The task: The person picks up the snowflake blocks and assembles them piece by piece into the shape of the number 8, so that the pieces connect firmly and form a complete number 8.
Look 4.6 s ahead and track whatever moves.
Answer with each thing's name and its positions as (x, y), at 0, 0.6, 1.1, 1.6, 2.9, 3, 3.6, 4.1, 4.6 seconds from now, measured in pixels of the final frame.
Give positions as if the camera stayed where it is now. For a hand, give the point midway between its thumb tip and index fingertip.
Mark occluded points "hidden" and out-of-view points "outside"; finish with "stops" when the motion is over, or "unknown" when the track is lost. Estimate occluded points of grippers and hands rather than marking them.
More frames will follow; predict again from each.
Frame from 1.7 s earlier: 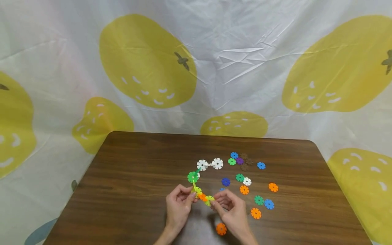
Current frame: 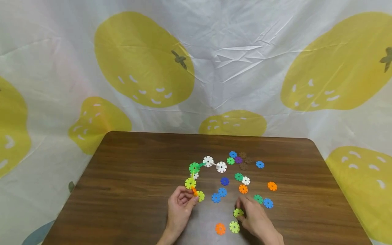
lime yellow snowflake block: (238, 213) (210, 196) (206, 195) (205, 195) (202, 192) (203, 193) (203, 195) stops
lime yellow snowflake block: (234, 227) (234, 227) hidden hidden (216, 201) (214, 198) (211, 199) stops
right hand: (237, 209) (213, 193) (208, 192) (209, 191) (217, 195) (215, 193) (212, 192) stops

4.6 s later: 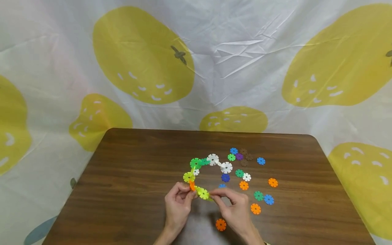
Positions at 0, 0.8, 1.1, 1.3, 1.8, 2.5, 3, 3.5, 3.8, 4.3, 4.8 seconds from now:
multicolored snowflake block assembly: (199, 173) (205, 170) (206, 170) (204, 169) (197, 167) (198, 167) (199, 166) (203, 167) (204, 167) (207, 168) (204, 167)
lime yellow snowflake block: (204, 194) (203, 190) (203, 190) (201, 190) (194, 185) (195, 186) (195, 185) (198, 185) (199, 186) (200, 186) (196, 184)
lime yellow snowflake block: (211, 198) (208, 195) (208, 194) (207, 194) (200, 189) (201, 190) (201, 190) (203, 190) (204, 191) (205, 191) (201, 189)
orange snowflake block: (221, 225) (221, 225) (221, 225) (221, 225) (220, 224) (221, 223) (211, 196) (210, 191) stops
left hand: (197, 189) (207, 189) (208, 190) (206, 189) (200, 185) (200, 186) (200, 187) (202, 188) (203, 189) (203, 188) (200, 187)
right hand: (211, 191) (213, 188) (212, 188) (213, 190) (218, 220) (220, 217) (214, 193) (213, 189) (212, 190) (213, 191) (225, 192)

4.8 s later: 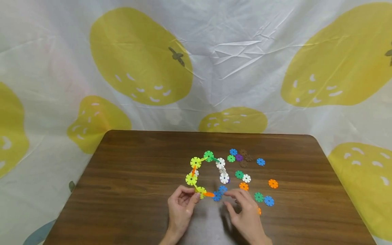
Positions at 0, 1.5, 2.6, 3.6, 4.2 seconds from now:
lime yellow snowflake block: (196, 186) (195, 186) (196, 188) (192, 182) (184, 176)
lime yellow snowflake block: (201, 192) (199, 193) (200, 193) (195, 191) (185, 184)
orange snowflake block: (209, 195) (207, 195) (208, 197) (203, 195) (193, 190)
orange snowflake block: (259, 211) (216, 197) (217, 199) (210, 196) (200, 194)
right hand: (225, 194) (219, 190) (219, 191) (215, 190) (234, 173)

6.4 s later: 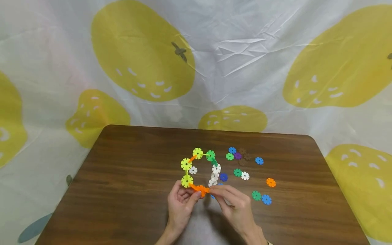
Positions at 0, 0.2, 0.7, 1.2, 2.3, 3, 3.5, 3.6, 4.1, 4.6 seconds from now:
multicolored snowflake block assembly: (200, 170) (202, 171) (195, 168) (198, 169) (202, 171) (203, 173) (205, 171) (202, 172) (192, 169) (176, 165)
lime yellow snowflake block: (186, 173) (189, 174) (181, 169) (183, 167) (186, 168) (191, 169) (195, 162) (193, 163) (182, 159) (164, 157)
lime yellow snowflake block: (187, 181) (189, 182) (181, 178) (182, 176) (184, 177) (188, 177) (191, 169) (188, 170) (177, 166) (160, 164)
orange snowflake block: (194, 187) (196, 189) (189, 183) (188, 183) (190, 185) (193, 185) (193, 177) (190, 178) (179, 174) (163, 172)
orange snowflake block: (202, 191) (203, 193) (196, 188) (195, 188) (196, 189) (198, 191) (195, 185) (192, 186) (180, 182) (166, 179)
orange snowflake block: (207, 190) (207, 192) (204, 185) (203, 188) (204, 191) (205, 193) (202, 190) (200, 190) (188, 186) (174, 183)
brown snowflake block: (238, 203) (238, 203) (238, 203) (239, 203) (214, 191) (212, 194) (209, 192) (207, 192) (196, 188) (182, 184)
left hand: (199, 186) (200, 187) (195, 183) (193, 183) (195, 184) (197, 186) (200, 186) (202, 187) (193, 183) (181, 180)
right hand: (212, 188) (212, 190) (236, 189) (240, 200) (220, 187) (216, 189) (214, 186) (212, 186) (210, 181) (222, 175)

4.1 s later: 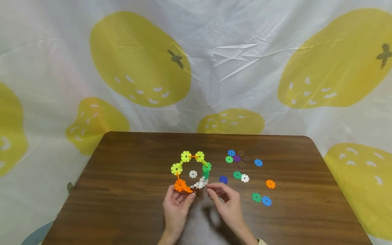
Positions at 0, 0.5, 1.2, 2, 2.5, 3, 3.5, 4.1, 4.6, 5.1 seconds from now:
multicolored snowflake block assembly: (192, 172) (175, 169) (176, 169) (190, 172) (193, 174) (191, 173) (194, 174) (195, 172) stops
lime yellow snowflake block: (181, 163) (163, 161) (165, 161) (179, 161) (183, 162) (182, 162) (188, 162) (185, 158) (184, 156) (182, 156)
lime yellow snowflake block: (176, 169) (159, 168) (161, 168) (175, 168) (177, 168) (177, 167) (182, 166) (178, 163) (176, 162) (174, 162)
orange snowflake block: (178, 178) (162, 176) (163, 176) (176, 176) (179, 177) (178, 176) (181, 176) (178, 172) (175, 170) (173, 170)
orange snowflake block: (180, 185) (165, 183) (166, 184) (177, 185) (179, 186) (178, 185) (180, 185) (178, 181) (173, 179) (171, 179)
orange snowflake block: (187, 189) (173, 186) (174, 187) (185, 190) (187, 191) (186, 190) (188, 192) (185, 187) (179, 185) (178, 185)
brown snowflake block: (195, 191) (181, 187) (182, 188) (193, 193) (195, 195) (194, 194) (194, 194) (192, 191) (186, 190) (184, 190)
light blue snowflake block: (221, 190) (221, 190) (221, 191) (201, 190) (203, 192) (202, 190) (199, 193) (200, 192) (193, 191) (192, 190)
left hand: (192, 187) (180, 183) (180, 184) (190, 187) (191, 189) (191, 188) (191, 190) (190, 185) (183, 184) (182, 184)
right hand: (209, 184) (222, 177) (222, 186) (207, 189) (208, 190) (207, 189) (205, 191) (199, 192) (206, 188) (207, 191)

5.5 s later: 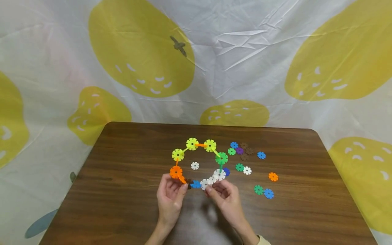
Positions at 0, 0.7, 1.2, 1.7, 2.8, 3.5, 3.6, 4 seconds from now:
multicolored snowflake block assembly: (198, 164) (201, 167) (206, 169) (200, 165) (180, 185) (173, 190) stops
lime yellow snowflake block: (185, 150) (188, 153) (192, 155) (184, 154) (161, 196) (156, 204) stops
lime yellow snowflake block: (178, 155) (180, 158) (184, 161) (179, 160) (161, 203) hidden hidden hidden
orange snowflake block: (177, 163) (180, 167) (184, 170) (179, 168) hidden hidden hidden hidden
orange snowflake block: (176, 172) (179, 175) (184, 178) (181, 177) hidden (180, 218) stops
orange snowflake block: (182, 179) (185, 182) (190, 184) (187, 182) hidden (185, 210) stops
brown snowflake block: (189, 184) (191, 186) (196, 187) (194, 186) (194, 207) stops
light blue snowflake block: (196, 184) (199, 188) (203, 188) (203, 185) (196, 199) (191, 196) stops
left hand: (186, 178) (189, 181) (194, 183) (184, 179) (199, 188) (193, 185) stops
right hand: (209, 185) (210, 188) (213, 188) (213, 184) (209, 184) (248, 167) stops

